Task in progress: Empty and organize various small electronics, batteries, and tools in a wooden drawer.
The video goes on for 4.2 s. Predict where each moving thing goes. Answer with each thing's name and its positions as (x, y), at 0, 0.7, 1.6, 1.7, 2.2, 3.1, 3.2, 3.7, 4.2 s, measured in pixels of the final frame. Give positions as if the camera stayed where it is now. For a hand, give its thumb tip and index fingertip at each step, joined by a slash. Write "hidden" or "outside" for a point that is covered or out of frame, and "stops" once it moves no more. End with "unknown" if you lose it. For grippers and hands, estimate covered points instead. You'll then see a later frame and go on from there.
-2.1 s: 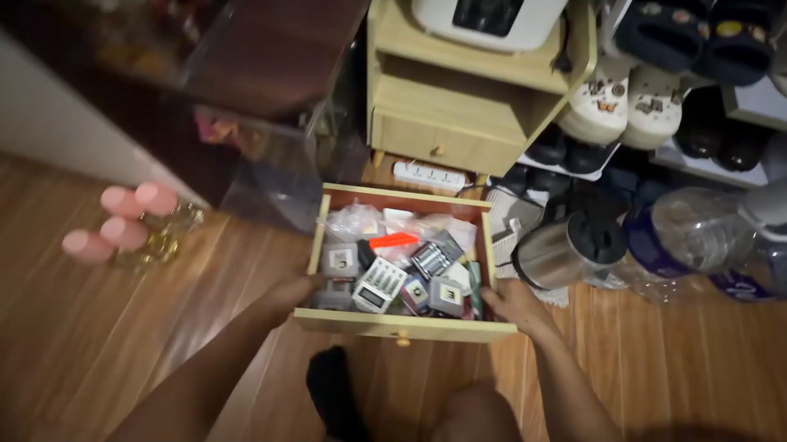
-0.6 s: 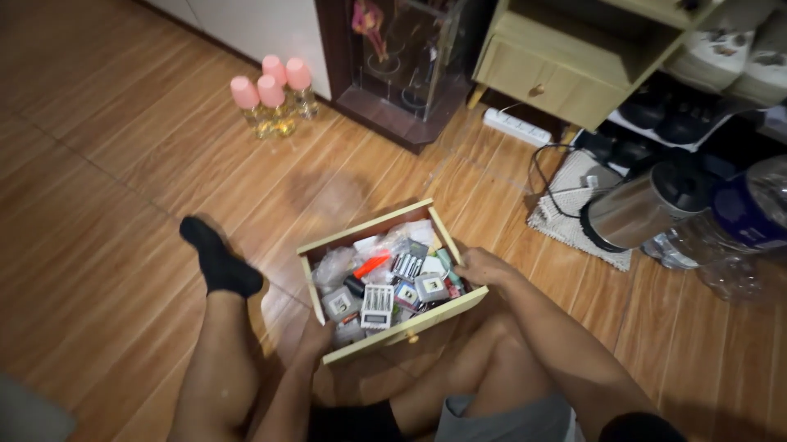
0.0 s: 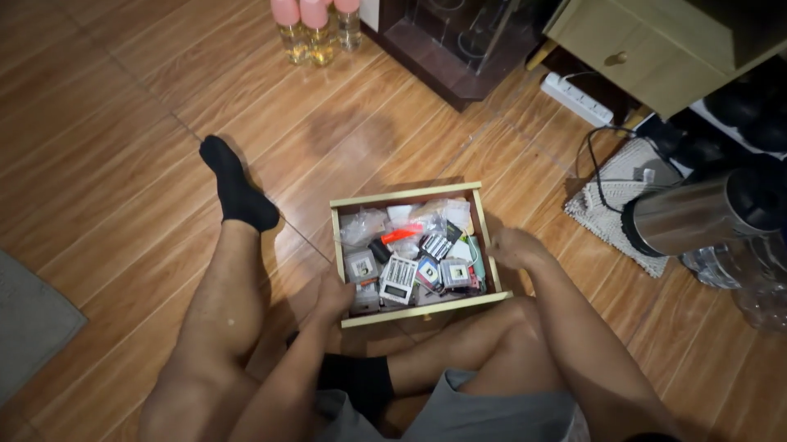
black battery pack: (439, 242) (431, 246) (481, 215) (500, 221) (503, 236) (522, 232) stops
white battery charger: (397, 279) (401, 271) (384, 247) (418, 239) (468, 242) (461, 214) (455, 217) (457, 223) (457, 223)
clear bag with wooden piece: (427, 219) (427, 219) (427, 219) (427, 219) (427, 219) (398, 221) (397, 223) (413, 198) (487, 181)
crumpled clear plastic bag: (362, 227) (362, 227) (362, 227) (362, 227) (362, 227) (362, 227) (362, 227) (362, 227) (340, 219)
left hand: (350, 282)/(343, 252) (416, 292)/(385, 244) (380, 270)/(368, 234) (410, 261)/(401, 216) (465, 252)/(455, 201) (386, 231)/(379, 204) (390, 245)/(381, 210) (390, 191)/(399, 205) (341, 229)/(326, 226)
right hand: (488, 251)/(497, 252) (436, 245)/(446, 225) (470, 198)/(469, 198) (485, 202)/(491, 202) (479, 219)/(484, 217) (470, 211)/(475, 210) (463, 215)/(468, 218) (449, 203)/(440, 189) (487, 192)/(483, 191)

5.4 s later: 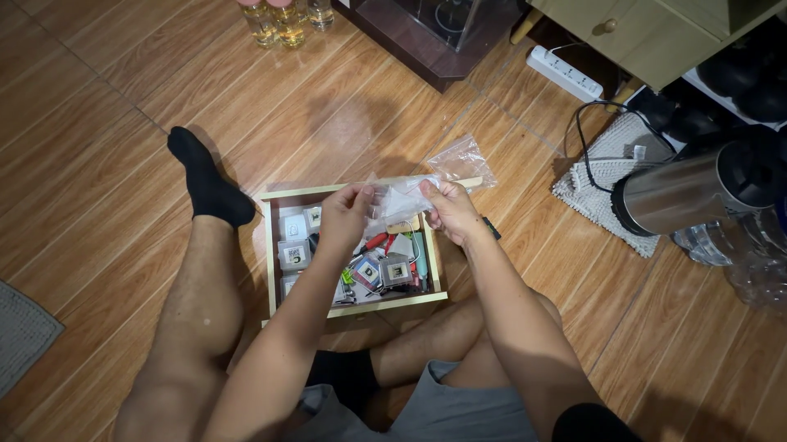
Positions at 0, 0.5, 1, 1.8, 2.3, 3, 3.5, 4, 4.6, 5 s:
crumpled clear plastic bag: (396, 200) (438, 163) stops
clear plastic battery case: (294, 255) (291, 259) (295, 238) (353, 247) (365, 233) (352, 262) (387, 219) (390, 228) (452, 204) (454, 214)
clear plastic battery case: (291, 286) (291, 286) (291, 286) (291, 286) (292, 289) (294, 294) (342, 236) (352, 232) (456, 195) (456, 206)
left hand: (372, 188)/(379, 192) (301, 225)/(300, 208) (303, 246)/(296, 232) (294, 255)/(295, 244) (304, 274)/(305, 275) (307, 296)/(293, 278) (338, 226)/(348, 220) (353, 223)/(356, 220) (320, 282)/(305, 269) (322, 298)/(316, 288)
right hand: (423, 182)/(421, 197) (458, 175)/(446, 185) (390, 212)/(389, 200) (363, 246)/(362, 237) (371, 234)/(371, 221) (366, 260)/(358, 241) (411, 194)/(380, 194) (415, 205)/(385, 198) (459, 179)/(452, 180) (457, 195)/(455, 198)

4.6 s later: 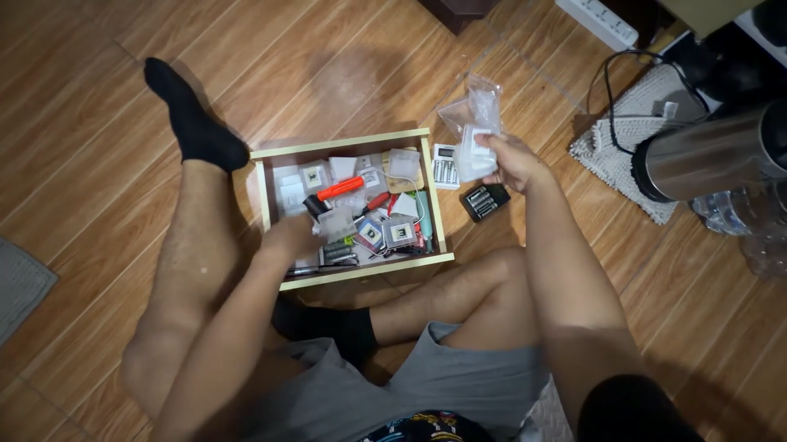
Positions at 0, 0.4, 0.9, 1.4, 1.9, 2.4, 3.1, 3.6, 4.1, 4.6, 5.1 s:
clear plastic battery case: (475, 157) (474, 169) (494, 150) (497, 150) (494, 152) (493, 159) stops
clear plastic battery case: (477, 149) (476, 161) (499, 143) (503, 143) (498, 146) (491, 158) stops
green rechargeable battery: hidden hidden hidden (329, 242) (342, 207) (372, 213) (384, 215) (375, 208) (381, 209) (382, 212) (370, 210)
green rechargeable battery: hidden hidden hidden hidden (357, 210) (394, 213) (403, 207) (419, 197) (408, 196) (404, 193) (394, 204)
left hand: (324, 240)/(309, 226) (326, 256)/(320, 246) (321, 245)/(322, 239) (325, 251)/(319, 243) (348, 222)/(355, 220) (379, 228)/(393, 233) (391, 231)/(384, 216) (374, 220)/(381, 193) (351, 204)/(382, 193) (351, 207)/(382, 198) (383, 223)/(384, 198)
right hand: (477, 134)/(468, 136) (473, 152)/(470, 155) (503, 131)/(500, 137) (508, 132)/(506, 136) (501, 134)/(503, 137) (513, 128)/(539, 125) (413, 212)/(411, 196) (426, 201)/(433, 188) (425, 197)/(433, 188) (410, 213)/(419, 190) (403, 218)/(407, 198)

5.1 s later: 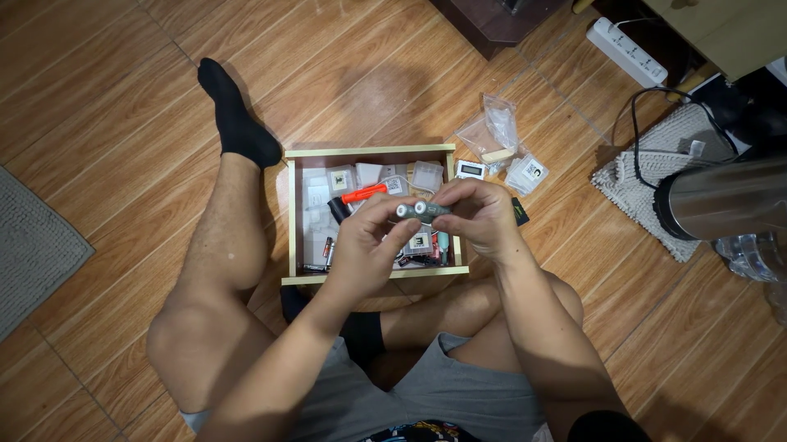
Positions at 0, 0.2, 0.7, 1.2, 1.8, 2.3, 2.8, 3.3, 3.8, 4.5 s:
clear plastic battery case: (529, 172) (529, 172) (529, 172) (549, 151) (473, 161) (409, 201) (406, 208) (399, 210) (419, 197) (414, 195)
green rechargeable battery: (407, 211) (411, 214) (384, 205) (394, 219) hidden hidden hidden hidden (337, 205) hidden
green rechargeable battery: (429, 209) (429, 209) (397, 206) (404, 235) hidden hidden hidden hidden (345, 201) hidden
left hand: (419, 225)/(422, 201) (423, 227)/(426, 202) (394, 207)/(403, 199) (405, 220)/(407, 205) (410, 212)/(417, 212) (402, 219)/(399, 201) (403, 225)/(398, 199) (388, 218)/(389, 200) (353, 204)/(355, 183) (401, 196)/(405, 177)
right hand: (437, 223)/(442, 204) (435, 225)/(439, 205) (456, 170)/(457, 162) (525, 162)/(571, 137) (447, 189)/(476, 145) (397, 240)/(404, 177) (400, 243)/(400, 187) (411, 233)/(405, 185) (434, 198)/(418, 183) (410, 209)/(407, 182)

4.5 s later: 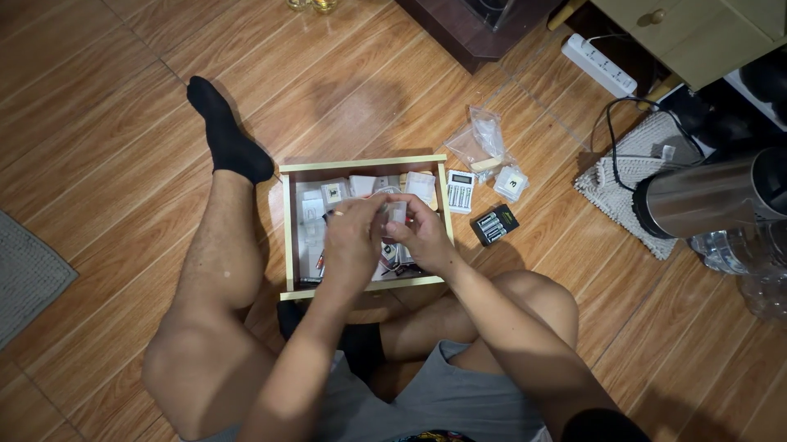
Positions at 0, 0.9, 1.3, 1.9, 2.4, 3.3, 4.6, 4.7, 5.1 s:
clear plastic battery case: (392, 215) (390, 213) (388, 213) (378, 222) (375, 219) (368, 221) (378, 216) stops
dark and silver batteries: hidden hidden hidden hidden (312, 264) (312, 264) hidden hidden (351, 212)
left hand: (381, 213)/(384, 196) (381, 225)/(373, 209) (392, 234)/(375, 206) (330, 256)/(335, 251) (348, 218)/(346, 198) (326, 224)/(320, 217) (309, 285)/(314, 283) (310, 283)/(315, 282) (361, 222)/(358, 214)
right hand: (390, 226)/(387, 199) (407, 215)/(395, 206) (421, 195)/(396, 200) (403, 201)/(397, 191) (396, 204)/(390, 192) (397, 202)/(391, 188) (407, 195)/(398, 186) (408, 196)/(399, 187) (401, 197)/(395, 187)

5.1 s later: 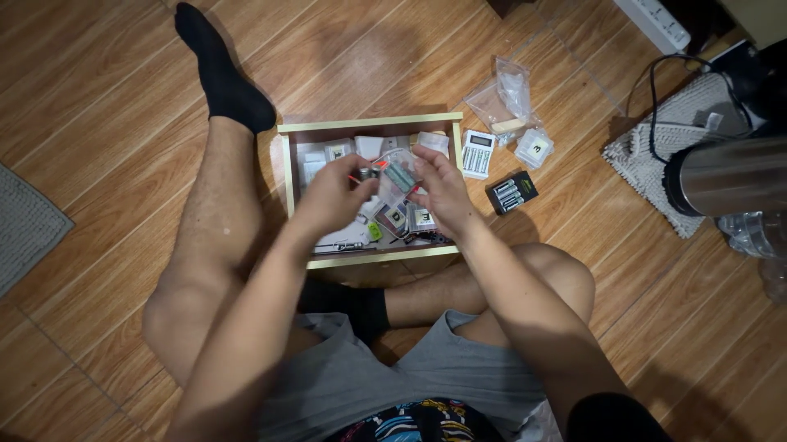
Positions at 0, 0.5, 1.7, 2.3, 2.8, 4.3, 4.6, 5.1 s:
clear plastic battery case: (397, 177) (399, 176) (394, 172) (464, 165) (536, 211) (527, 221) stops
dark and silver batteries: (365, 174) (387, 181) (387, 183) hidden hidden hidden hidden hidden
case with blue batteries: (392, 217) (392, 217) (392, 217) hidden hidden (429, 175) (499, 161) (533, 181)
grey labelled battery case: (422, 217) (422, 217) (422, 217) (422, 217) (422, 217) (421, 189) (412, 183) hidden
left hand: (375, 186)/(371, 177) (392, 185)/(383, 163) (384, 167)/(377, 158) (461, 173)/(455, 153) (384, 225)/(390, 209) (428, 200)/(434, 154) (408, 182)/(409, 159) (398, 187)/(413, 176)
right hand: (419, 162)/(412, 151) (423, 161)/(415, 148) (416, 162)/(413, 149) (471, 172)/(468, 151) (542, 210)/(545, 201) (426, 185)/(419, 176) (500, 164)/(501, 163) (539, 188)/(534, 184)

